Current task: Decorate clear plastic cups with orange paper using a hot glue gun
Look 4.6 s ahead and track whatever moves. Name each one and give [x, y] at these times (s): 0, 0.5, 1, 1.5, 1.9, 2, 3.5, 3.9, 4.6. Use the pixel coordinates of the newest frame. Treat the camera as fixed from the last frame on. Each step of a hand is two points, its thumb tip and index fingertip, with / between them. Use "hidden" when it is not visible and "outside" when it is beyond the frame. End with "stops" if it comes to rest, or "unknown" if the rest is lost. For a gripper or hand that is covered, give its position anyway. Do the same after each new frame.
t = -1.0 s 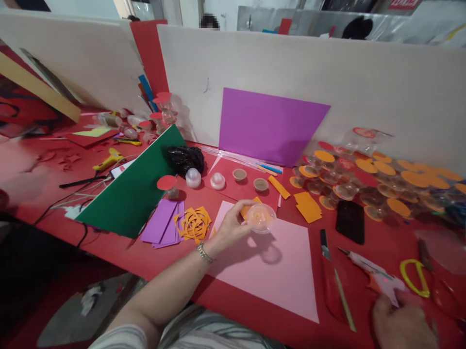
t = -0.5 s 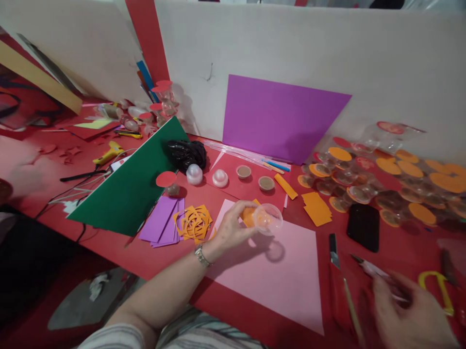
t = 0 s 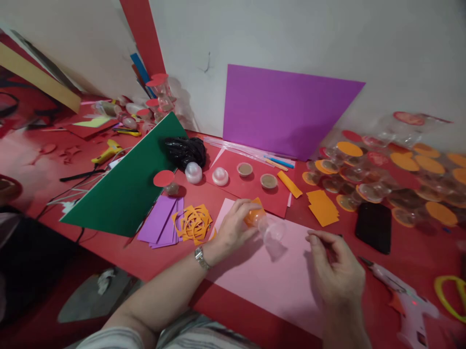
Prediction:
clear plastic hourglass-shaped cup with orange paper base: [265, 224] [271, 234] [272, 249] stops
left hand: [263, 226]/[262, 210] [273, 249]/[269, 227] [266, 255]/[264, 246] [267, 257]/[264, 244] [261, 255]/[268, 249] [261, 255]/[271, 246] [267, 256]/[265, 249] [267, 260]/[264, 244] [265, 259]/[264, 247]
right hand: [311, 237]/[308, 235] [301, 238]/[294, 236] [272, 254]/[270, 233] [265, 252]/[263, 230] [267, 258]/[268, 233] [266, 258]/[267, 233] [266, 257]/[269, 236] stops

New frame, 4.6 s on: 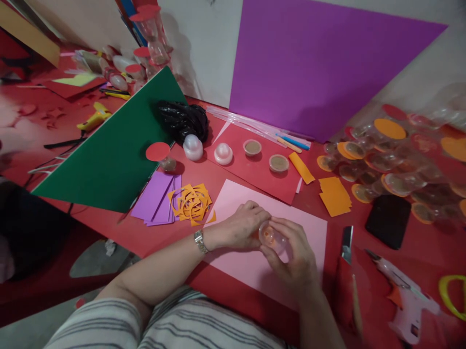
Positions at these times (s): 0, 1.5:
clear plastic hourglass-shaped cup with orange paper base: [271, 237] [271, 227]
left hand: [264, 244]/[264, 233] [262, 228]/[271, 223]
right hand: [264, 243]/[268, 224] [269, 242]/[283, 218]

